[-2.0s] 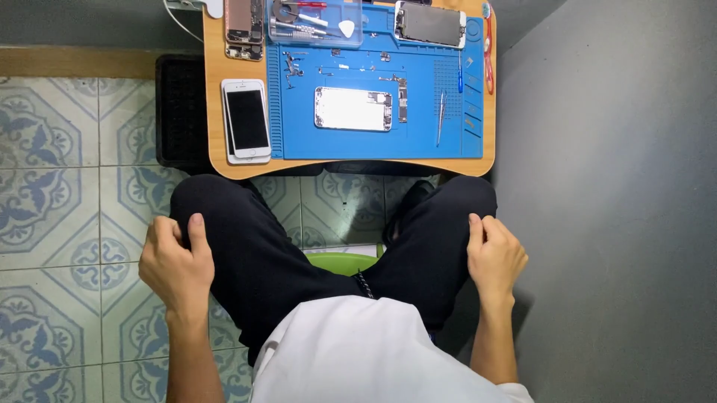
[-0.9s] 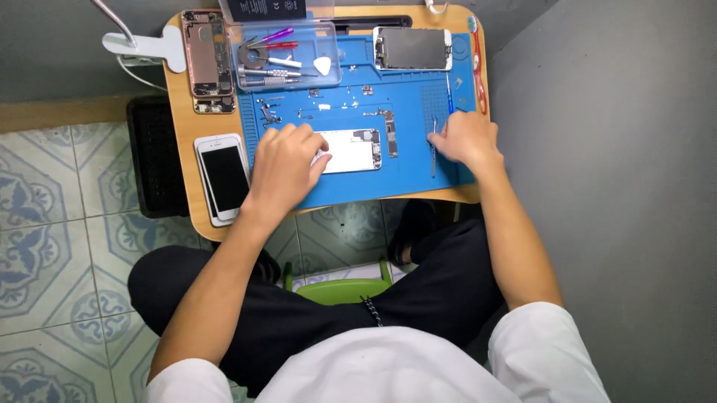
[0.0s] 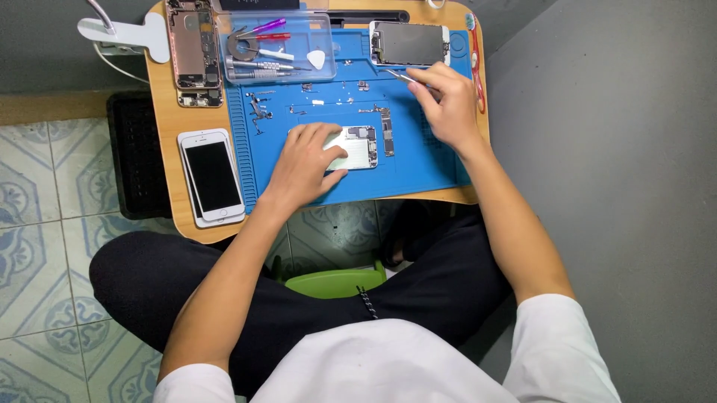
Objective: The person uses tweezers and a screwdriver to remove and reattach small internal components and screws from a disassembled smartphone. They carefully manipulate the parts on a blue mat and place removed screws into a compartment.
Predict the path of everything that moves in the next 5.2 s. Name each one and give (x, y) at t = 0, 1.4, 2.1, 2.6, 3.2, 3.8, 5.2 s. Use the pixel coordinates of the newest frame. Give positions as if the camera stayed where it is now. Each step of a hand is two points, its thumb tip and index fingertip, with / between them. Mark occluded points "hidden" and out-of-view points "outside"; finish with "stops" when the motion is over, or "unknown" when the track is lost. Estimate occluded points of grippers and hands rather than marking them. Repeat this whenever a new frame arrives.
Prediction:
curved metal tweezers: (412, 82) (383, 69) (381, 70) (391, 116) (393, 153) (390, 151) (384, 144)
left hand: (345, 173)/(342, 156) (348, 169)/(347, 155) (348, 170)/(348, 155) (346, 137)/(344, 121) (368, 150)/(369, 139) (357, 146)/(358, 129) (348, 138)/(349, 131)
right hand: (412, 81)/(406, 70) (386, 68)/(380, 65) (385, 68)/(380, 66) (400, 117)/(396, 116) (405, 152)/(401, 152) (400, 150)/(394, 146) (391, 145)/(385, 143)

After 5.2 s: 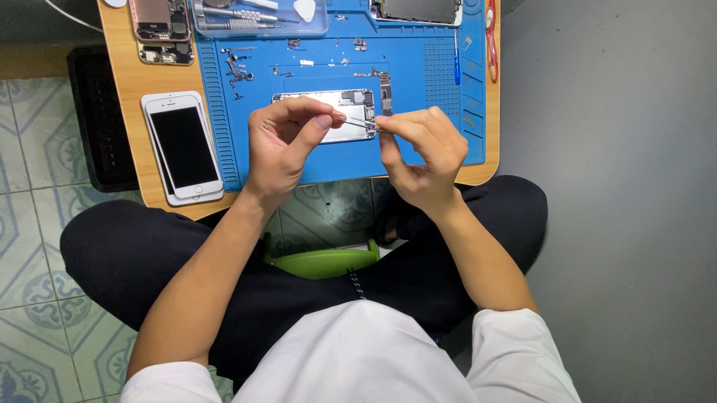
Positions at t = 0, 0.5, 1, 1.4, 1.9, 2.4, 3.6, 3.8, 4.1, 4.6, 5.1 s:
curved metal tweezers: (374, 125) (376, 122) (375, 123) (377, 124) (377, 123) (376, 122) (360, 133) (359, 133) (358, 133) (378, 121) (371, 100)
left hand: (332, 117)/(334, 108) (338, 116)/(337, 106) (338, 113)/(348, 101) (338, 115)/(351, 105) (341, 113)/(351, 105) (343, 114)/(350, 103) (318, 140)/(326, 101) (318, 140)/(329, 103) (320, 140)/(330, 106) (312, 135)/(333, 97) (309, 131)/(316, 124)
right hand: (383, 126)/(375, 123) (387, 124)/(378, 120) (386, 123)/(377, 122) (388, 123)/(378, 125) (390, 120)/(385, 123) (388, 119)/(384, 122) (369, 132)/(364, 132) (368, 134)/(363, 134) (367, 133)/(362, 133) (378, 119)/(374, 120) (357, 104)/(359, 101)

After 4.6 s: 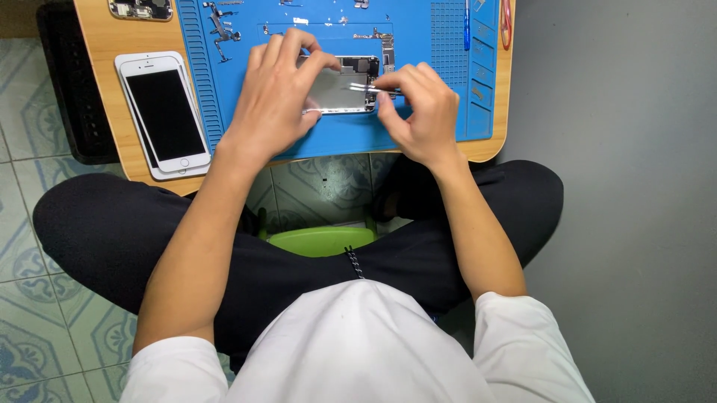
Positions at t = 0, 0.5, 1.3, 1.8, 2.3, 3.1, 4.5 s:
curved metal tweezers: (381, 91) (373, 67) (370, 97) (357, 91) (352, 91) (352, 91) (432, 78)
left hand: (308, 106)/(331, 63) (305, 101)/(312, 93) (310, 78)/(304, 103) (312, 80)/(307, 105) (326, 85)/(324, 96) (323, 84)/(320, 96) (323, 84)/(318, 104)
right hand: (380, 89)/(376, 90) (357, 72)/(360, 68) (372, 100)/(365, 95) (359, 94)/(359, 98) (356, 94)/(352, 95) (355, 94)/(350, 92) (437, 77)/(434, 48)

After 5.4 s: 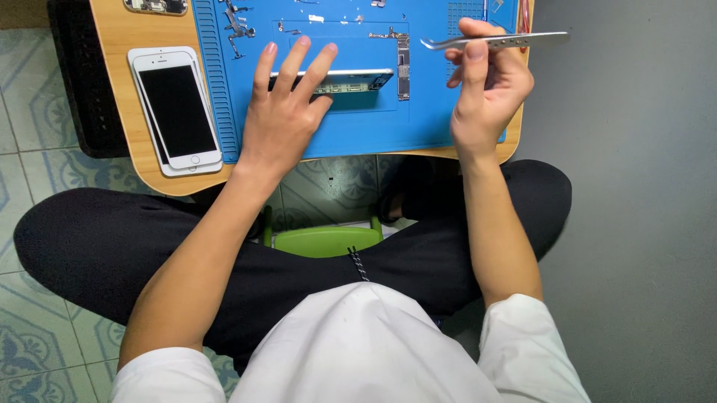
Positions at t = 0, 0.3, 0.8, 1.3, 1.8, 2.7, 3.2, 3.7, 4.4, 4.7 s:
curved metal tweezers: (495, 41) outside outside outside outside (401, 41) (408, 82) (391, 98) stops
open silver phone housing: (332, 82) (333, 81) (332, 84) (332, 87) (331, 86) (347, 85) stops
left hand: (324, 87)/(320, 108) (323, 86)/(325, 94) (321, 87)/(321, 94) (325, 90)/(326, 95) (332, 87)/(335, 95) (345, 71)/(343, 71) stops
right hand: (479, 42)/(463, 26) outside outside outside outside (375, 48)/(370, 58) (382, 80)/(382, 73) (370, 91)/(364, 89) stops

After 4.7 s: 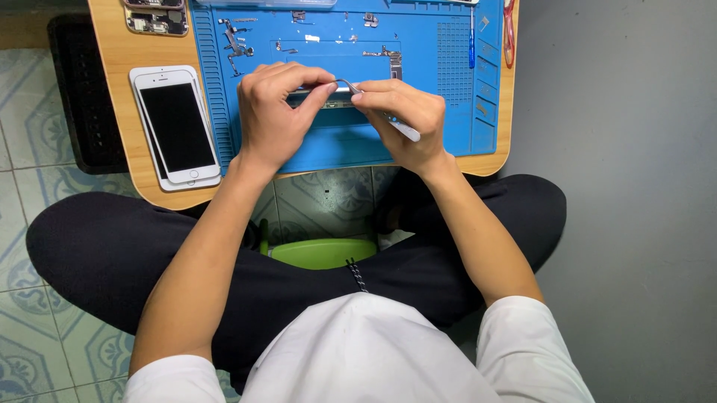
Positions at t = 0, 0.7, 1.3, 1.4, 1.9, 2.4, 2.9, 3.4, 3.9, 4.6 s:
curved metal tweezers: (381, 109) (393, 93) (395, 113) (395, 110) (389, 109) stops
left hand: (334, 81)/(333, 84) (335, 82)/(335, 81) (332, 85)/(337, 76) (336, 100)/(337, 71) (328, 99)/(332, 76) (328, 102)/(334, 74) (331, 104)/(334, 73) (325, 97)/(333, 73) stops
right hand: (360, 103)/(354, 101) (369, 87)/(363, 85) (372, 108)/(365, 109) (371, 105)/(365, 107) (364, 106)/(359, 106) stops

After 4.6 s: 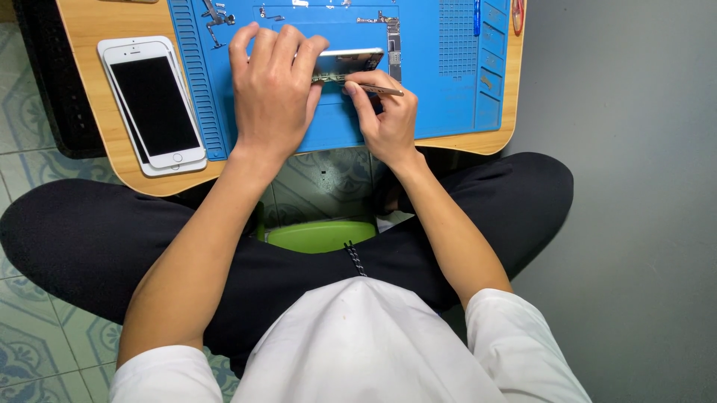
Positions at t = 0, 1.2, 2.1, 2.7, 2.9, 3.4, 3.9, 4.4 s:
curved metal tweezers: (371, 87) (506, 62) (476, 81) stops
small blue screwdriver: (477, 16) (477, 16) (477, 16) outside outside (418, 39) (360, 64) (355, 61)
left hand: (313, 77)/(319, 45) (304, 77)/(320, 63) (313, 69)/(310, 90) (318, 72)/(318, 86) (315, 71)/(323, 78) stops
right hand: (351, 83)/(347, 83) (481, 49)/(477, 24) (467, 56)/(468, 45) (485, 14)/(490, 21) (497, 16)/(501, 19) (423, 38)/(412, 29) (350, 69)/(352, 51) (351, 72)/(353, 40)

